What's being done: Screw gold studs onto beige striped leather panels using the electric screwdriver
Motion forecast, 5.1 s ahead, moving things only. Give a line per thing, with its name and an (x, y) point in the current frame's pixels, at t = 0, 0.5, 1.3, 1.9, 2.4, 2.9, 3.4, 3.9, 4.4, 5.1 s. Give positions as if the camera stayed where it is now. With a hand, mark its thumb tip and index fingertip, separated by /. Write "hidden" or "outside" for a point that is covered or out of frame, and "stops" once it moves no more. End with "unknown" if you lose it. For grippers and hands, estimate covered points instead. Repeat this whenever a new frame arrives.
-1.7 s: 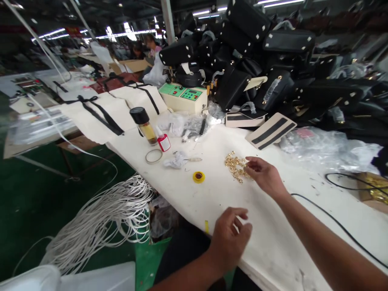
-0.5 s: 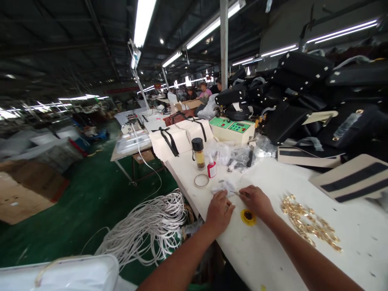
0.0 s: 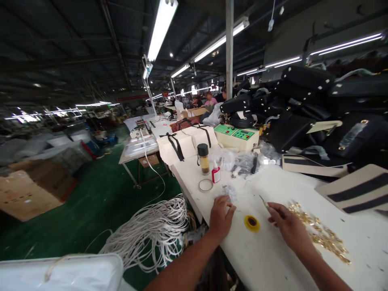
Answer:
thin metal awl with pale handle: (267, 205) (283, 221) (277, 227) (268, 224) (267, 227) (271, 225) (273, 225) (271, 226) (270, 226) (273, 228)
small gold ring fitting: hidden (243, 227) (253, 226) (253, 229) (255, 229) (253, 227) (254, 227) (255, 229) stops
left hand: (234, 207)/(235, 207) (248, 227)/(244, 225) (255, 229)/(253, 223) (255, 229)/(252, 226) (257, 234)/(256, 229) (255, 232)/(253, 227) (257, 232)/(250, 222) (257, 233)/(250, 220) (257, 233)/(251, 220) (259, 234)/(255, 229)
right hand: (268, 208)/(267, 205) (294, 228)/(284, 220) (279, 226)/(274, 222) (268, 225)/(265, 221) (266, 227)/(263, 222) (270, 224)/(268, 221) (278, 223)/(275, 222) (276, 224)/(273, 226) (276, 224)/(273, 226) (281, 225)/(279, 226)

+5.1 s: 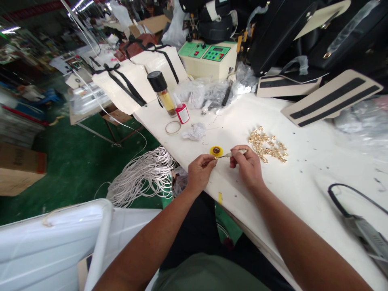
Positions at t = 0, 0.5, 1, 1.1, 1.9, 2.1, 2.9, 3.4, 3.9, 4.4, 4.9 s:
thin metal awl with pale handle: (229, 154) (244, 147) (297, 128) (301, 128) (242, 148) (234, 153) (229, 155) (229, 155) (232, 156) (253, 145) (293, 132)
small gold ring fitting: (216, 158) (220, 167) (220, 166) (220, 166) (220, 166) (220, 166) (220, 166) (220, 166) (220, 166) hidden hidden
small gold ring fitting: hidden hidden hidden hidden (225, 158) (216, 157) (218, 159) (217, 160) (217, 160) (221, 167) hidden
left hand: (217, 161)/(214, 158) (222, 168)/(224, 169) (253, 166)/(256, 159) (260, 163)/(262, 154) (228, 161)/(225, 159) (217, 159)/(214, 158) (220, 162)/(215, 156) (220, 162)/(215, 159) (218, 161)/(216, 160) (219, 172)/(224, 172) (245, 171)/(246, 164)
right hand: (235, 150)/(234, 152) (249, 143)/(245, 144) (305, 127)/(300, 128) (312, 126)/(307, 127) (249, 143)/(247, 144) (238, 149)/(237, 150) (234, 150)/(233, 151) (233, 152)/(233, 153) (235, 151)/(235, 154) (259, 141)/(258, 143) (298, 131)/(297, 133)

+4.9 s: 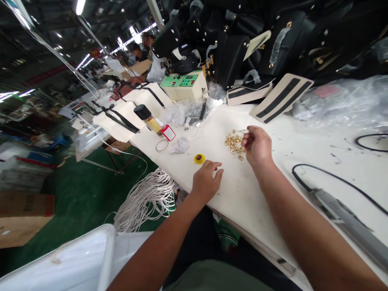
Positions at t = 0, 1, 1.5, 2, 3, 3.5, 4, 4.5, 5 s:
thin metal awl with pale handle: (246, 131) (212, 151) (204, 155) (205, 157) (204, 155) (202, 157) (202, 158) (201, 158) (210, 152)
small gold ring fitting: hidden hidden (189, 163) (191, 163) (193, 165) (194, 165) (194, 165) (195, 165) (197, 171)
left hand: (220, 171)/(220, 165) (220, 173)/(222, 171) (185, 161)/(189, 163) (189, 162)/(192, 165) (194, 165)/(192, 166) (195, 166)/(194, 165) (195, 165)/(194, 165) (195, 166)/(195, 166) (197, 172)/(197, 171)
right hand: (248, 130)/(249, 131) (212, 151)/(213, 149) (202, 156)/(205, 154) (202, 158)/(204, 156) (204, 154)/(206, 152) (203, 155)/(204, 154) (202, 157)/(203, 156) (201, 157)/(202, 157) (211, 148)/(212, 150)

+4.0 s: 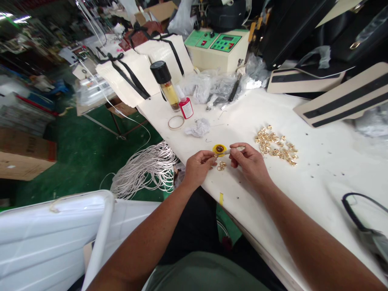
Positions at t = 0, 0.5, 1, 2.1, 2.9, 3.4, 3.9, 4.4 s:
thin metal awl with pale handle: (230, 151) (229, 152) (242, 146) (294, 124) (232, 151) (230, 152) stops
left hand: (218, 157)/(215, 156) (217, 158)/(215, 156) (217, 165)/(216, 163) (268, 154)/(267, 155) (217, 159)/(214, 155) (218, 159)/(216, 156) (218, 160)/(216, 156) (220, 163)/(220, 159)
right hand: (232, 150)/(230, 148) (230, 150)/(229, 150) (247, 143)/(244, 144) (306, 121)/(300, 125) (236, 149)/(236, 148) (234, 151)/(233, 149) (233, 152)/(232, 150) (230, 154)/(230, 153)

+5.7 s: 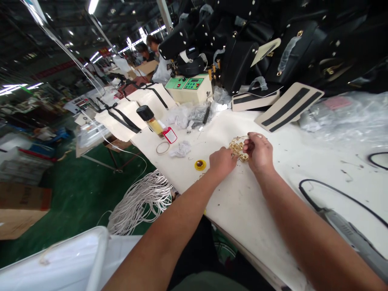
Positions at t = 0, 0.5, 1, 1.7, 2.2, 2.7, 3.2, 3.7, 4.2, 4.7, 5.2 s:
thin metal awl with pale handle: (247, 136) (224, 146) (207, 161) (207, 164) (205, 160) (204, 162) (204, 163) (204, 163) (204, 163) (214, 155) (236, 135)
small gold ring fitting: hidden (219, 161) (195, 173) (196, 172) (196, 169) (196, 169) (196, 169) (196, 169) (196, 169) (196, 173) hidden
left hand: (238, 156)/(233, 157) (217, 163)/(217, 163) (195, 175)/(195, 173) (195, 175)/(195, 172) (195, 172)/(195, 171) (195, 171)/(195, 170) (195, 171)/(195, 170) (194, 170)/(194, 170) (194, 170)/(194, 170) (194, 173)/(195, 174) (206, 169)/(207, 167)
right hand: (249, 134)/(250, 136) (225, 146)/(226, 145) (202, 161)/(207, 160) (203, 163)/(207, 162) (204, 160)/(206, 158) (203, 161)/(205, 161) (202, 162)/(205, 161) (202, 162)/(204, 161) (202, 162)/(204, 162) (215, 153)/(217, 153) (238, 134)/(239, 136)

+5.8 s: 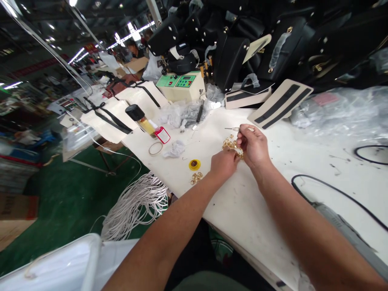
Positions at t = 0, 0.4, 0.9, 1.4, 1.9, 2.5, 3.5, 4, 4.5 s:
thin metal awl with pale handle: (237, 129) (224, 138) (200, 161) (198, 164) (198, 164) (198, 164) (242, 131) (245, 130) (224, 141)
small gold ring fitting: hidden (220, 159) (189, 168) (191, 170) (191, 170) (191, 170) hidden hidden hidden
left hand: (239, 157)/(237, 157) (218, 162)/(219, 160) (189, 170)/(189, 167) (192, 172)/(185, 164) (192, 172)/(184, 162) (191, 172)/(185, 162) (202, 172)/(204, 169) (236, 154)/(238, 154) (202, 156)/(201, 153)
right hand: (241, 127)/(241, 128) (226, 137)/(227, 138) (201, 159)/(202, 159) (199, 162)/(200, 161) (198, 162)/(200, 162) (199, 162)/(200, 162) (244, 129)/(245, 131) (248, 127)/(248, 129) (226, 139)/(226, 141)

